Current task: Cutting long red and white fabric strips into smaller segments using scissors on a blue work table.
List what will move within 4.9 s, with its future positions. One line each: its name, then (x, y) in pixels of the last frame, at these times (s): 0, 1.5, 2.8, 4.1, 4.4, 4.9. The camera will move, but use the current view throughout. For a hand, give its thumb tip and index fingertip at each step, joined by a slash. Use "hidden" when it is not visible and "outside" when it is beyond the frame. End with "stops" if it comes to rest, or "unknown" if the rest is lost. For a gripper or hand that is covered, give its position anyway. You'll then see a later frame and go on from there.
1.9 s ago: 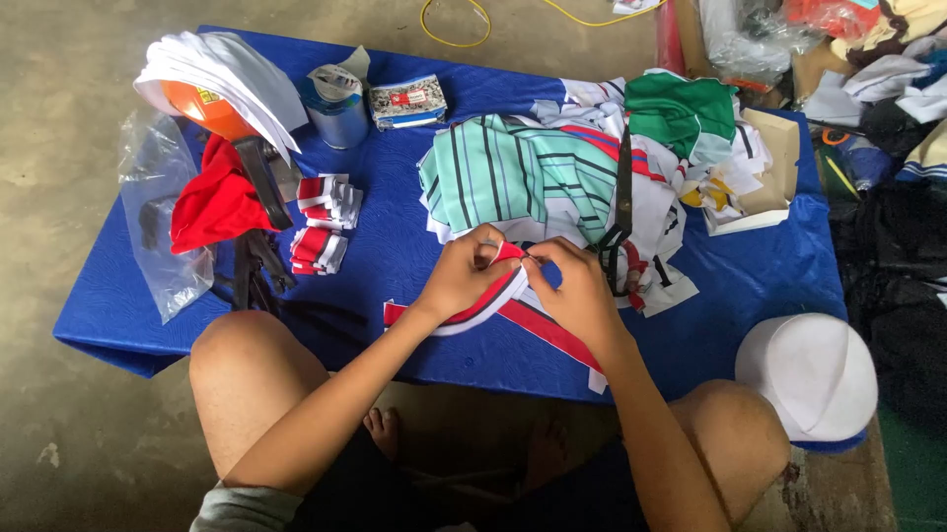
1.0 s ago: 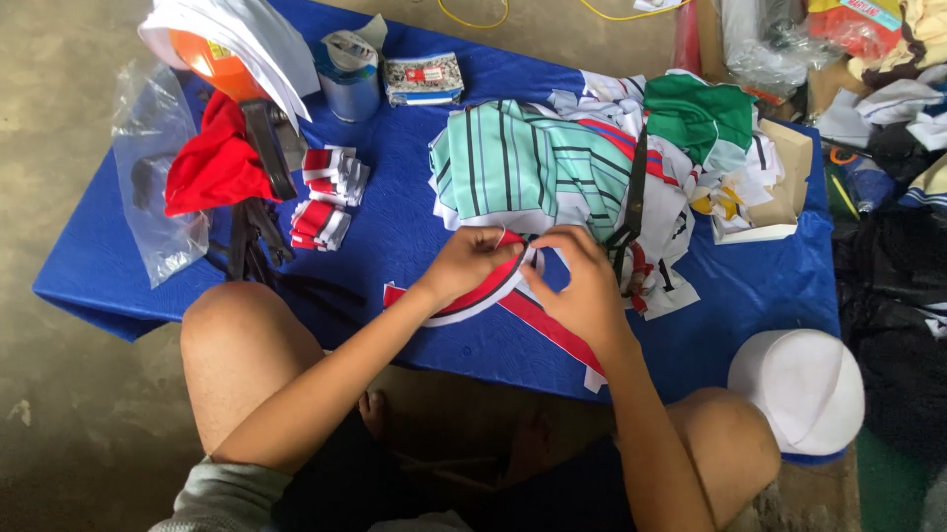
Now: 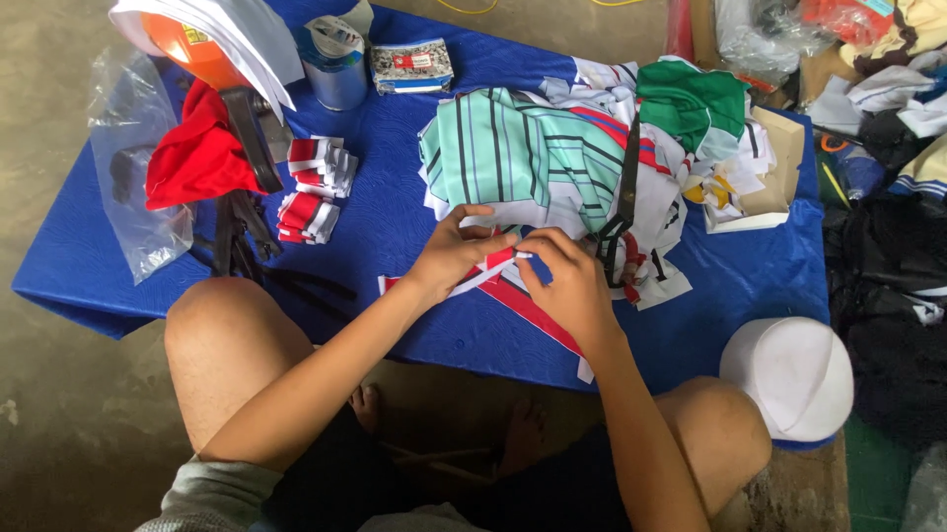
short red and white fabric strip: (473, 276) (484, 266) (505, 271) (519, 241) (504, 246) (508, 247)
left hand: (519, 240)/(496, 215) (515, 237)/(507, 220) (512, 238)/(509, 248) (512, 255)/(523, 243) (491, 228)/(514, 239) (505, 245)/(512, 231)
right hand: (518, 256)/(517, 250) (515, 267)/(521, 237) (506, 269)/(527, 235) (535, 241)/(539, 234) (521, 261)/(516, 256) (520, 246)/(531, 227)

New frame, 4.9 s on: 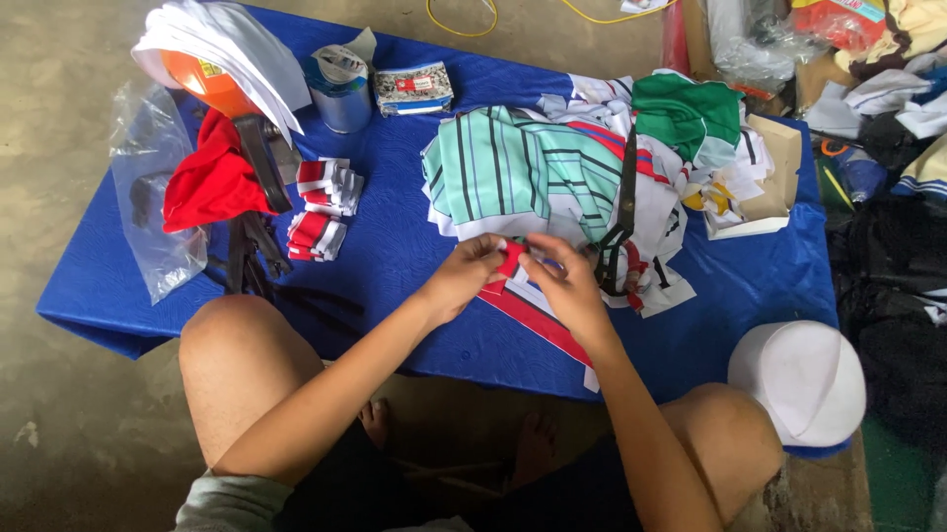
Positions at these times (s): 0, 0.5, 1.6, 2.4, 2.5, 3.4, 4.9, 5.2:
short red and white fabric strip: (511, 259) (394, 233) (316, 224) stops
long red and white fabric strip: (536, 315) (536, 315) (505, 300) (533, 310) (535, 310) (535, 315) (540, 253) (539, 245)
left hand: (507, 257)/(514, 244) (472, 281)/(491, 288) (481, 293)/(469, 251) (496, 256)/(504, 236) (497, 250)/(502, 232) (518, 282)/(525, 240) (497, 280)/(494, 268) (552, 386)/(554, 347)
right hand: (521, 257)/(531, 238) (399, 218)/(403, 213) (516, 288)/(529, 287) (518, 265)/(521, 256) (520, 265)/(527, 259) (510, 291)/(514, 264) (574, 338)/(579, 312) (565, 351)/(562, 357)

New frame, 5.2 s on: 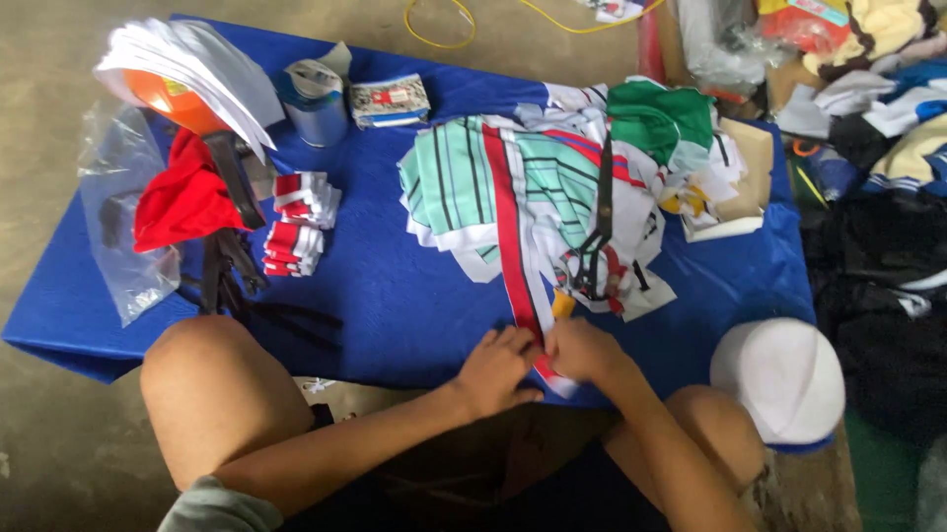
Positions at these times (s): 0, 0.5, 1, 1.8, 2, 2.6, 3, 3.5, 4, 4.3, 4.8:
long red and white fabric strip: (518, 254) (507, 215) (505, 229) (485, 88) (463, 181) (465, 216) (466, 214) (467, 214) (471, 270) (472, 310) (463, 306)
left hand: (538, 396)/(538, 356) (474, 290)/(471, 318) (481, 332)/(475, 351) (480, 236)/(487, 237) (469, 284)/(472, 284) (468, 266)/(470, 264) (483, 246)/(469, 201) (460, 229)/(453, 209) (485, 267)/(487, 252) (478, 322)/(491, 261) (444, 320)/(474, 267)
right hand: (550, 360)/(548, 365) (500, 316)/(496, 279) (470, 359)/(483, 340) (499, 241)/(496, 231) (473, 295)/(473, 293) (466, 346)/(474, 319) (459, 189)/(459, 178) (476, 140)/(472, 132) (503, 265)/(506, 237) (471, 289)/(487, 253) (486, 297)/(488, 289)

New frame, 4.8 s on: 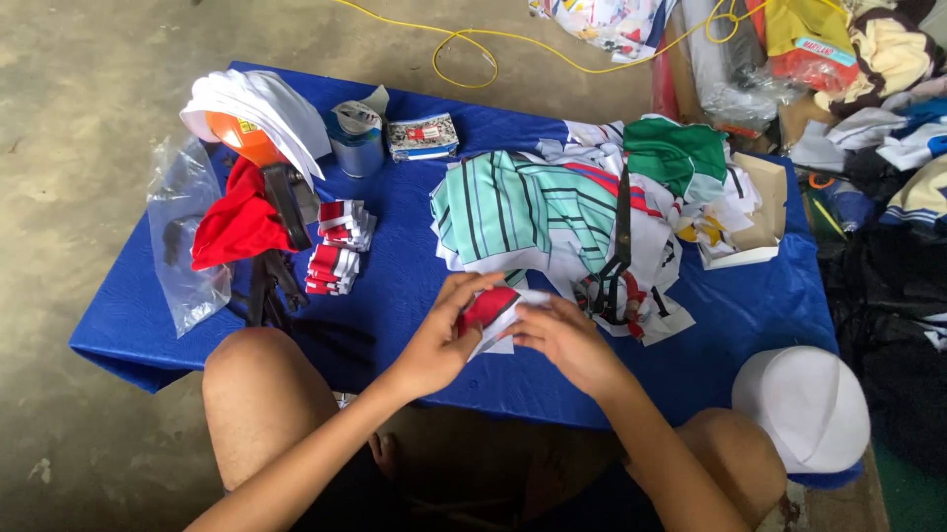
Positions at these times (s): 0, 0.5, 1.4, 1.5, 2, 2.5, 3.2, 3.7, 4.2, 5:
long red and white fabric strip: (494, 315) (494, 352) (523, 232) (523, 232) (523, 244) (519, 254) (524, 219) (519, 229) stops
left hand: (475, 328)/(505, 279) (491, 331)/(502, 327) (513, 78)/(502, 77) (503, 227)/(490, 198) (501, 382)/(501, 353) (535, 225)/(539, 193) (548, 167)/(542, 124) (505, 307)/(480, 297) (503, 313)/(487, 294) (515, 309)/(485, 290)
right hand: (513, 309)/(515, 303) (501, 345)/(490, 331) (556, 160)/(563, 157) (531, 267)/(535, 266) (516, 369)/(513, 364) (523, 371)/(519, 369) (530, 314)/(528, 313) (569, 308)/(580, 308) (593, 288)/(630, 290) (600, 270)/(607, 290)

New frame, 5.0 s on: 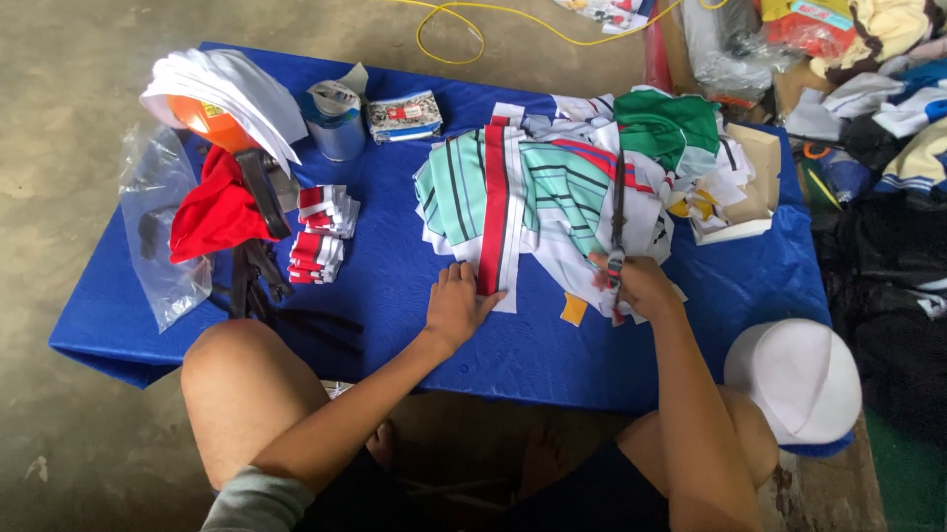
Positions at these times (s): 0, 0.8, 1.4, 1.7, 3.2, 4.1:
large black scissors with cloth-wrapped handles: (617, 244) (550, 353) (538, 356) (517, 361) (513, 353) (512, 352)
left hand: (502, 295)/(472, 277) (487, 296)/(477, 286) (494, 244)/(476, 226) (505, 252)/(482, 226) (511, 276)/(508, 277) (515, 283)/(507, 286)
right hand: (586, 251)/(595, 271) (570, 387)/(549, 389) (577, 391)/(539, 425) (537, 412)/(503, 446) (522, 413)/(515, 429) (537, 420)/(531, 429)

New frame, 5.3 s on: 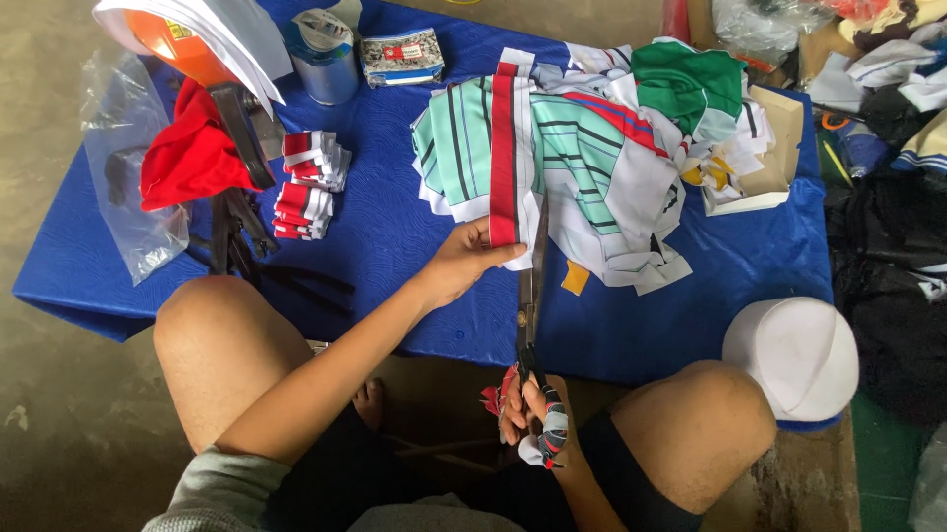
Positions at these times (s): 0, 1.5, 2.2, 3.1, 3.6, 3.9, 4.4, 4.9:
left hand: (524, 251)/(514, 249) (520, 250)/(517, 219) (521, 249)/(517, 219) (521, 250)/(519, 215) (521, 249)/(519, 213) (519, 236)/(514, 213) (522, 243)/(523, 201) (522, 245)/(524, 202)
right hand: (529, 383)/(515, 409) (529, 382)/(516, 411) (528, 382)/(517, 411) (530, 381)/(518, 411) (550, 412)/(527, 416) (531, 384)/(517, 412) stops

